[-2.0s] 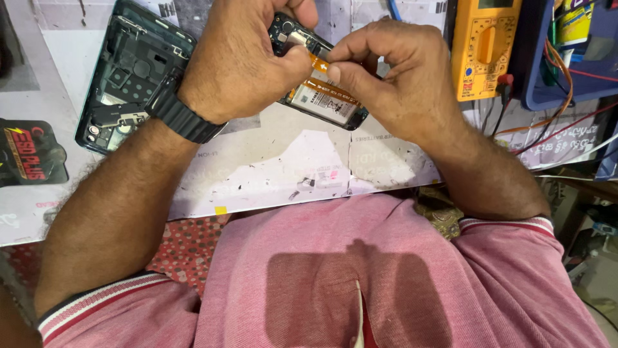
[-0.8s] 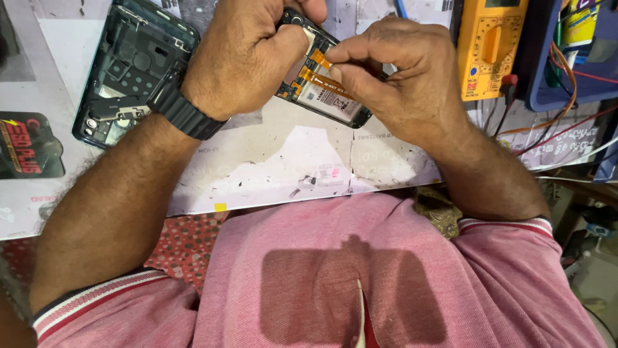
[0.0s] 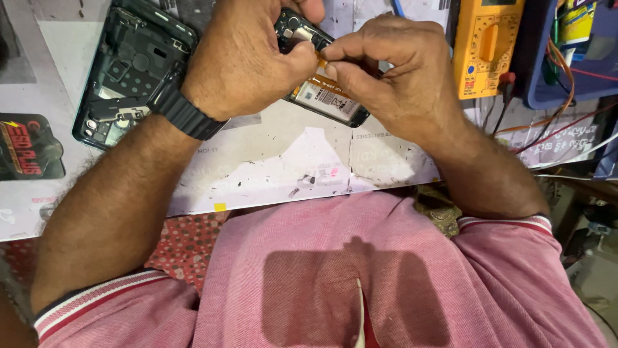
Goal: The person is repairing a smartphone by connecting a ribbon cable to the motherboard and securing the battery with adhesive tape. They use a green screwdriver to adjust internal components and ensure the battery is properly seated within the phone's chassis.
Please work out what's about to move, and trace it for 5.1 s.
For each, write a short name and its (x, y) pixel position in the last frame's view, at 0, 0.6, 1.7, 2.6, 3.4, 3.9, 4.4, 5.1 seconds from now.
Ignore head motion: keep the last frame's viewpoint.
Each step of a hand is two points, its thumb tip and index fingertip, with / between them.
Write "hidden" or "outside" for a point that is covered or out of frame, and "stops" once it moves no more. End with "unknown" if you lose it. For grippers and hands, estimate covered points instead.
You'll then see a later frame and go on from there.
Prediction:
opened smartphone with exposed battery and orange ribbon cables: (315, 72) (321, 79) (309, 27) (321, 102) (320, 103) (321, 105) (321, 106) (318, 101)
left hand: (303, 44)/(309, 20) (306, 46)/(307, 27) outside (297, 62)/(281, 70) (300, 73)/(282, 74) unknown
right hand: (334, 68)/(334, 58) (329, 67)/(337, 30) unknown

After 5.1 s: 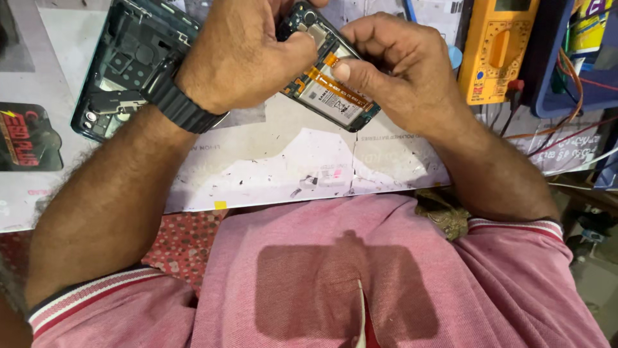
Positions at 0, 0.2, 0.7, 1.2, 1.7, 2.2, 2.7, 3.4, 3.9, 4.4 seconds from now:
opened smartphone with exposed battery and orange ribbon cables: (325, 72) (326, 72) (327, 73) (325, 74) (330, 67) (332, 66) (329, 66) (329, 68) (329, 70) (332, 61)
left hand: (305, 35)/(313, 5) (306, 40)/(320, 11) (306, 43)/(318, 15) (316, 48)/(320, 8) (313, 44)/(301, 28) (311, 33)/(283, 44) (316, 33)/(304, 24) (304, 23)/(319, 5) (306, 27)/(321, 2) (322, 42)/outside
right hand: (338, 71)/(335, 53) (337, 69)/(338, 54) (335, 69)/(337, 52) (334, 70)/(336, 50) (358, 88)/(375, 38) (373, 81)/(392, 54) (330, 54)/(336, 46) (331, 58)/(341, 50) (330, 57)/(342, 49) (329, 48)/(342, 36)

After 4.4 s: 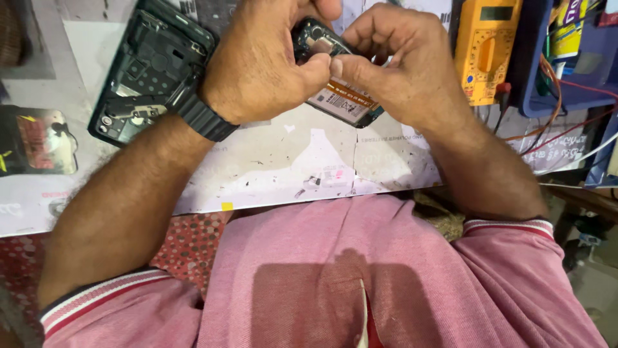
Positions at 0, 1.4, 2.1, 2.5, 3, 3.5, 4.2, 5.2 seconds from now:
opened smartphone with exposed battery and orange ribbon cables: (334, 76) (334, 79) (326, 81) (323, 88) (331, 87) (339, 93) (335, 94) (341, 80)
left hand: (325, 60)/(325, 21) (316, 57)/(323, 16) (309, 48)/(304, 28) (308, 51)/(308, 15) (308, 49)/(308, 15) (316, 52)/(316, 15) (317, 54)/(321, 16) (317, 38)/(332, 2)
right hand: (331, 65)/(343, 54) (330, 71)/(336, 56) (363, 114)/(470, 46) (342, 132)/(429, 14) (302, 127)/(316, 53) (373, 108)/(406, 42) (445, 85)/(485, 43) (344, 66)/(339, 65)

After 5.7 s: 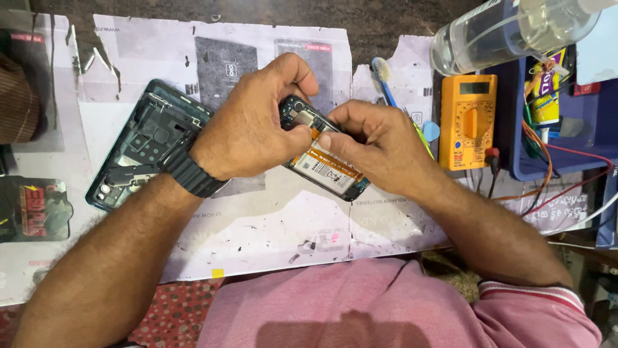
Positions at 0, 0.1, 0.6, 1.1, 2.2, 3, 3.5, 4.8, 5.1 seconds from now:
left hand: (305, 127)/(308, 92) (304, 126)/(308, 92) (296, 119)/(306, 91) (304, 127)/(305, 96) (307, 127)/(306, 92) (303, 121)/(305, 86) (302, 121)/(308, 82) (309, 129)/(312, 85) (302, 122)/(306, 74)
right hand: (325, 142)/(321, 136) (325, 141)/(320, 135) (326, 142)/(321, 134) (321, 142)/(321, 137) (317, 139)/(322, 137) (320, 138)/(318, 136) (320, 139)/(318, 134) (327, 152)/(330, 149) (314, 133)/(319, 136)

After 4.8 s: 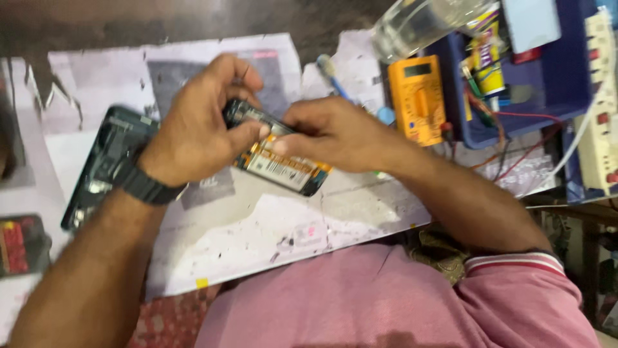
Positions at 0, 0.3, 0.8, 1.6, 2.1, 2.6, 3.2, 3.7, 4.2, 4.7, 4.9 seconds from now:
opened smartphone with exposed battery and orange ribbon cables: (277, 151) (270, 148) (271, 132) (271, 129) (271, 125) (267, 119) (264, 134) (262, 126) (277, 137) (276, 133) (272, 133)
left hand: (260, 130)/(255, 89) (252, 125)/(248, 80) (245, 125)/(248, 83) (252, 115)/(244, 85) (250, 112)/(246, 87) (245, 109)/(246, 78) (250, 105)/(246, 87) (246, 96)/(242, 60) (263, 140)/(257, 105) (275, 133)/(272, 122) (272, 120)/(275, 117)
right hand: (280, 150)/(286, 148) (265, 133)/(272, 137) (271, 119)/(273, 125) (263, 116)/(269, 116) (261, 111)/(267, 114) (272, 116)/(272, 123) (261, 121)/(275, 135) (285, 140)/(279, 138) (309, 153)/(295, 131) (300, 130)/(291, 96) (297, 131)/(287, 99)

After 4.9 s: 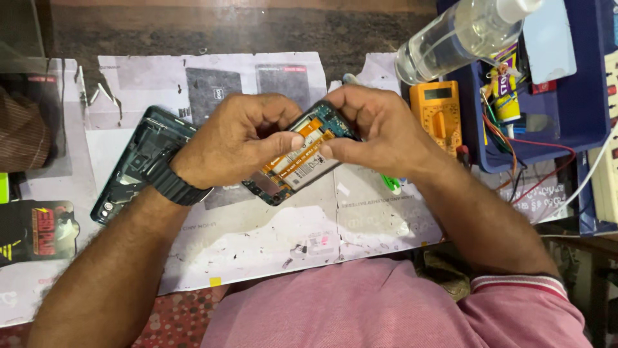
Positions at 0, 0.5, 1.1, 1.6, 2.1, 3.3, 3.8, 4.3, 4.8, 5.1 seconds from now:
opened smartphone with exposed battery and orange ribbon cables: (300, 154) (297, 157) (292, 159) (290, 161) (288, 161) (286, 162) (287, 162) (286, 161) (297, 155) (295, 158)
left hand: (301, 142)/(304, 139) (298, 147)/(301, 142) (303, 133)/(298, 139) (301, 134)/(296, 138) (294, 126)/(290, 132) (297, 127)/(288, 134) (298, 125)/(288, 134) (298, 123)/(290, 125) (301, 112)/(297, 114) (301, 115)/(293, 120)
right hand: (324, 153)/(316, 122) (327, 135)/(313, 129) (323, 131)/(310, 130) (319, 128)/(310, 130) (313, 130)/(309, 131) (317, 142)/(306, 131) (313, 132)/(308, 132) (312, 136)/(306, 132) (315, 120)/(307, 112) (315, 123)/(309, 117)

